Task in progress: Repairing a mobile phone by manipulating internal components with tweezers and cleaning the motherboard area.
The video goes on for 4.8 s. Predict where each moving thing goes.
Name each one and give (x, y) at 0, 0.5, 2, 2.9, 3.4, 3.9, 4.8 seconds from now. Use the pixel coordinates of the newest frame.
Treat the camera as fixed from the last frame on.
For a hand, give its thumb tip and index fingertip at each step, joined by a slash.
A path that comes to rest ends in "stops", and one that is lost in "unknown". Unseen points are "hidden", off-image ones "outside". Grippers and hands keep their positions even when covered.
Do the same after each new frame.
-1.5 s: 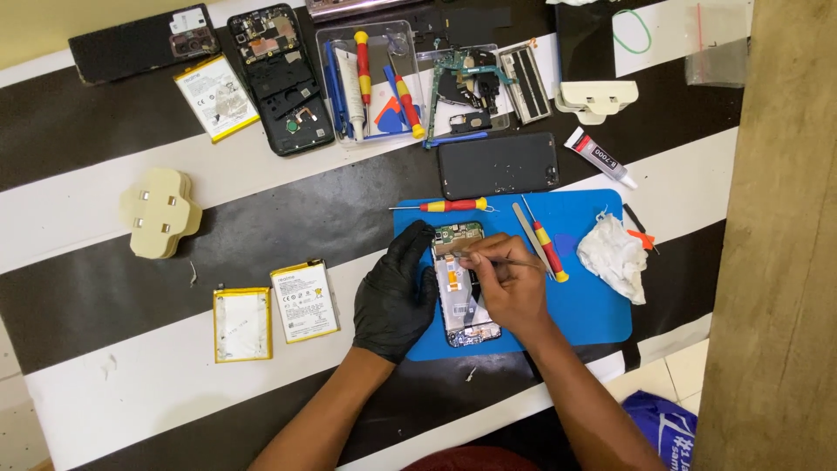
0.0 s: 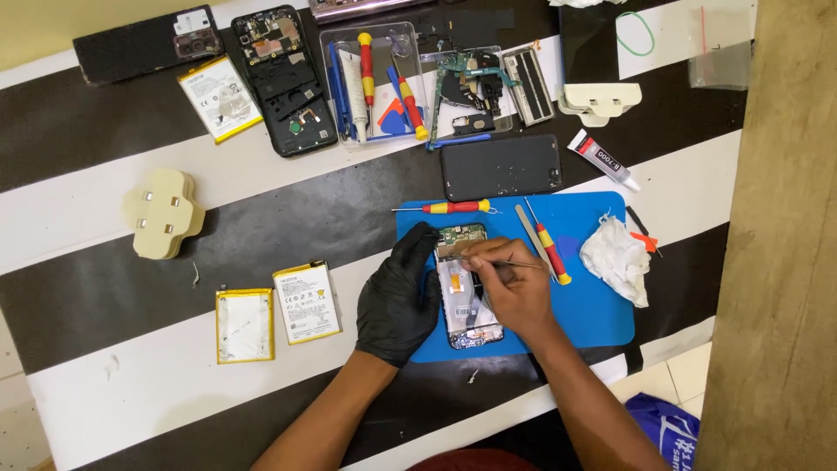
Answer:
left hand: (428, 274)/(435, 237) (445, 295)/(463, 272) (476, 330)/(468, 285) (480, 330)/(463, 278) stops
right hand: (474, 255)/(478, 261) (490, 252)/(498, 254) (476, 254)/(482, 259) (474, 261)/(479, 257) stops

